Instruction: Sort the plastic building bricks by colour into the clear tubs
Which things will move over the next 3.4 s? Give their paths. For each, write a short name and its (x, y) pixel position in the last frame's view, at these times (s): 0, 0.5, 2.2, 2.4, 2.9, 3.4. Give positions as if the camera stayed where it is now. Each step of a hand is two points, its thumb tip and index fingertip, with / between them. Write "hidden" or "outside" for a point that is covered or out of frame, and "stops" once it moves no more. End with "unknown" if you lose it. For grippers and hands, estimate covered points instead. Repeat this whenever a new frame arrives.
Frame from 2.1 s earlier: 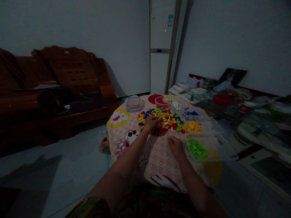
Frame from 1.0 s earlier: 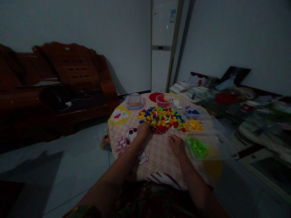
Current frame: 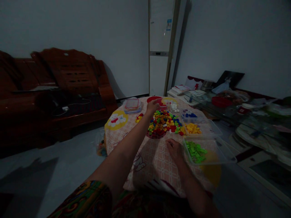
left hand: (160, 105)/(159, 101) (148, 128)/(148, 129) (153, 113)/(153, 108) (152, 124)/(154, 123) (155, 132)/(154, 134) (160, 110)/(161, 109)

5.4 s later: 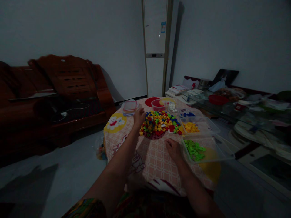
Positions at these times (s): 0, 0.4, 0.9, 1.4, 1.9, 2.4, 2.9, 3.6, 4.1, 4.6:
small green building brick: hidden (149, 135) (149, 137) (188, 140) hidden hidden hidden hidden hidden hidden
left hand: (142, 116)/(142, 112) (135, 132)/(137, 132) stops
right hand: (166, 143)/(164, 145) (157, 140)/(156, 141) (148, 139)/(150, 137) (185, 141)/(186, 140) (171, 135)/(171, 130) (172, 135)/(171, 132) (173, 133)/(173, 132) (190, 137)/(190, 132) (171, 136)/(171, 131) (172, 134)/(171, 132)

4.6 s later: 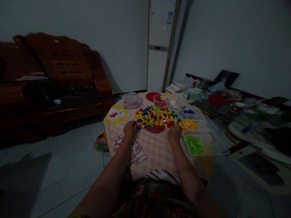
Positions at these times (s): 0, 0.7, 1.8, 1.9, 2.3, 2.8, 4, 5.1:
right hand: (172, 129)/(170, 127) (171, 129)/(170, 126) (164, 130)/(161, 127) (158, 128)/(156, 124) (149, 128)/(147, 124) (161, 129)/(159, 127) (190, 133)/(189, 130) (157, 130)/(158, 130)

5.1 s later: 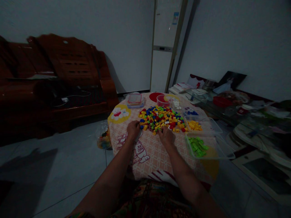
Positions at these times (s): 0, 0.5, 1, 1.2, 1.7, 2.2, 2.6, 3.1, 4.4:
small green building brick: (161, 130) (199, 138) hidden hidden hidden hidden hidden hidden hidden
right hand: (160, 130)/(161, 130) (196, 138)/(196, 137) (167, 137)/(166, 136) (159, 132)/(160, 134) (160, 130)/(160, 130) (180, 135)/(180, 136) (186, 135)/(186, 133) (159, 124)/(158, 124) (181, 137)/(181, 137)

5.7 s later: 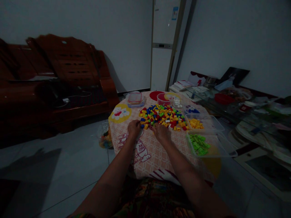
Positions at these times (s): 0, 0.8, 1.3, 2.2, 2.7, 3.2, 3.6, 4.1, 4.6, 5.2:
small green building brick: hidden hidden hidden (168, 130) (195, 135) hidden hidden hidden hidden hidden
right hand: (154, 128)/(155, 128) (191, 135)/(191, 135) (154, 126)/(154, 124) (167, 131)/(166, 129) (192, 135)/(191, 133) (155, 126)/(155, 127) (152, 127)/(154, 126) (179, 135)/(179, 136) (185, 135)/(184, 133) (149, 123)/(146, 122)

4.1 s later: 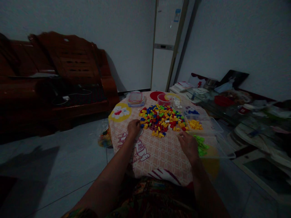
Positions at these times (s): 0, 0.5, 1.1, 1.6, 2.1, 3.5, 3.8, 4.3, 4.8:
right hand: (179, 135)/(178, 137) (184, 135)/(184, 133) (148, 123)/(146, 122) (160, 126)/(156, 126) (150, 125)/(150, 124) (153, 129)/(153, 130) (153, 129)/(151, 130) (189, 138)/(186, 136) (171, 131)/(168, 131)

